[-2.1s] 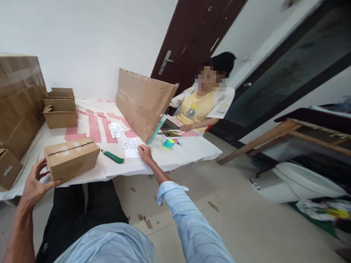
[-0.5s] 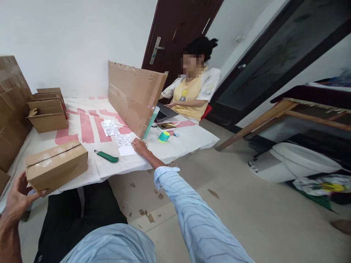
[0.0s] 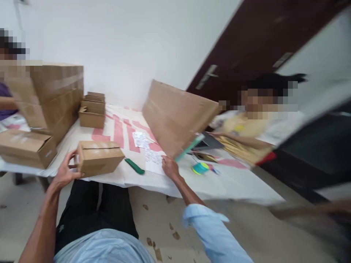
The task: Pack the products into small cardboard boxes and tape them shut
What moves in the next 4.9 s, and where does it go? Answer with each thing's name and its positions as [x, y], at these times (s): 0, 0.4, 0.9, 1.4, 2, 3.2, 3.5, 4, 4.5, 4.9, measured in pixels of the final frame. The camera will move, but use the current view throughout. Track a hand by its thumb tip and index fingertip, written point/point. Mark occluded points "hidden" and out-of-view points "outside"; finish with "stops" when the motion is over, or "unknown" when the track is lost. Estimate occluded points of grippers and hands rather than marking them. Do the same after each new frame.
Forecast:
small cardboard box: [100, 159] [103, 159] [96, 161] [97, 161] [96, 164] [85, 157] [86, 158] [93, 163] [93, 166] [91, 169]
green utility knife: [134, 167] [134, 167] [134, 167] [134, 167] [134, 167] [134, 167] [134, 167] [131, 163] [123, 148] [92, 151]
left hand: [84, 173]/[78, 151] [91, 176]/[84, 154] [98, 176]/[90, 155] [98, 176]/[92, 158] [80, 177]/[73, 156] [57, 165]/[57, 150] [58, 166]/[58, 150] [73, 166]/[72, 154] [74, 166]/[74, 158] [75, 167]/[76, 156]
right hand: [161, 159]/[158, 157] [127, 146]/[123, 145] [99, 151]/[94, 153] [97, 152]/[93, 154] [116, 151]/[116, 149] [112, 162]/[109, 158] [113, 162]/[110, 158] [132, 167]/[133, 166] [125, 151]/[124, 154] [92, 150]/[96, 154]

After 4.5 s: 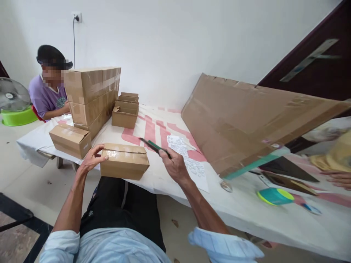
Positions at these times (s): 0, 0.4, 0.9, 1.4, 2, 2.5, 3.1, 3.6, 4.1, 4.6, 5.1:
green utility knife: [157, 148] [124, 146] [117, 147] [118, 144] [159, 149] [158, 165] [158, 168] [160, 171] stops
left hand: [108, 158]/[107, 150] [108, 159]/[109, 150] [108, 160]/[110, 150] [108, 158]/[108, 149] [109, 158]/[109, 145] [109, 165]/[107, 138] [111, 165]/[106, 138] [108, 163]/[106, 139] [113, 165]/[105, 140] stops
right hand: [160, 152]/[157, 155] [125, 146]/[128, 150] [122, 146]/[125, 148] [122, 145]/[125, 145] [160, 148]/[164, 150] [161, 168]/[159, 165] [134, 156]/[133, 151] [139, 175]/[135, 172] [134, 161]/[130, 161] [144, 153]/[143, 155] [124, 161]/[119, 156]

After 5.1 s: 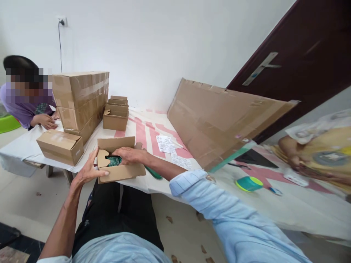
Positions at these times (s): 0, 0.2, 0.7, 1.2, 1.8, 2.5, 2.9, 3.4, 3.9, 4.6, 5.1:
green canister: [114, 161] [112, 161] [113, 163] [114, 144] [134, 129] [118, 122] [120, 127] [126, 110] [135, 96] [124, 114] [99, 101]
left hand: [108, 172]/[99, 145] [109, 173]/[100, 145] [102, 177]/[99, 147] unknown
right hand: [119, 165]/[113, 160] [115, 165]/[111, 162] [115, 166]/[110, 163] [118, 153]/[114, 136] [141, 128]/[135, 119] [124, 126]/[119, 126] [125, 129]/[120, 131] [135, 115]/[127, 108] [147, 105]/[142, 89] [132, 123]/[132, 109] [139, 139]/[142, 138]

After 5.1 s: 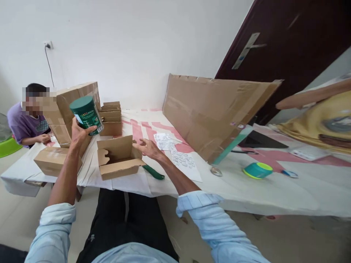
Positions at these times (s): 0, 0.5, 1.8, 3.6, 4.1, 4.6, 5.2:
small cardboard box: [120, 159] [127, 159] [130, 153] [110, 125] [108, 131] stops
green utility knife: [153, 172] hidden hidden [153, 167] stops
green canister: [87, 116] hidden [115, 125] hidden hidden hidden hidden
right hand: [132, 145]/[136, 143] [147, 159]/[154, 162] [148, 157]/[155, 164] [158, 172]/[156, 171] [160, 173]/[159, 170] [159, 171]/[160, 168] [167, 168]/[168, 169]

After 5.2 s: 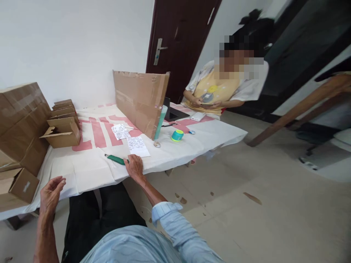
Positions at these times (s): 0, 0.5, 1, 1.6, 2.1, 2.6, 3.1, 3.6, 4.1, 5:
small cardboard box: [16, 190] [16, 190] [9, 198] [11, 198] [33, 191] [75, 174] [80, 172] [88, 171] [86, 172] [78, 176]
green utility knife: [116, 159] [122, 167] [123, 166] [123, 166] [123, 166] [123, 166] [123, 166] [125, 166] [124, 166] hidden
left hand: [67, 178]/[64, 177] [57, 197]/[56, 194] [28, 199]/[10, 193] [14, 196]/outside [2, 199]/outside [54, 198]/[43, 180] [65, 197]/[48, 177] [79, 194]/[59, 178] [79, 194]/[59, 181] [85, 187]/[60, 177]
right hand: [127, 158]/[128, 159] [124, 171]/[124, 168] [124, 171]/[125, 168] [124, 171]/[125, 168] [125, 171]/[125, 168] [125, 171]/[125, 167] [124, 171]/[125, 168] [125, 171]/[126, 168] [124, 171]/[127, 168] [66, 181]/[65, 182]

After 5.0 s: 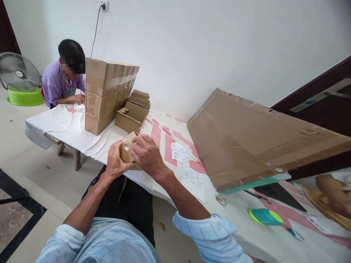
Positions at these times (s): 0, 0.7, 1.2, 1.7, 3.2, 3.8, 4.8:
small cardboard box: [132, 150] [132, 152] [133, 152] [133, 152] [129, 144] [130, 144] [127, 146]
left hand: [135, 163]/[124, 141] [137, 164]/[127, 141] [138, 163]/[128, 141] [138, 162]/[128, 141] [120, 155]/[111, 135] [121, 155]/[112, 136] [116, 156]/[109, 138]
right hand: [132, 148]/[128, 148] [131, 147]/[126, 146] [133, 146]/[128, 147] [133, 146]/[129, 148] [194, 174]/[191, 173] [192, 174]/[188, 174] [190, 177]/[185, 178]

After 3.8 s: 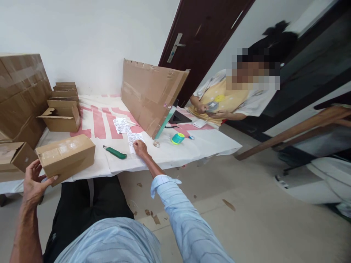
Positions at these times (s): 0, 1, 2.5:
left hand: [60, 176]/[40, 161] [56, 180]/[40, 165] [113, 166]/[109, 167]
right hand: [135, 145]/[133, 146] [135, 149]/[132, 151] [113, 179]/[109, 180]

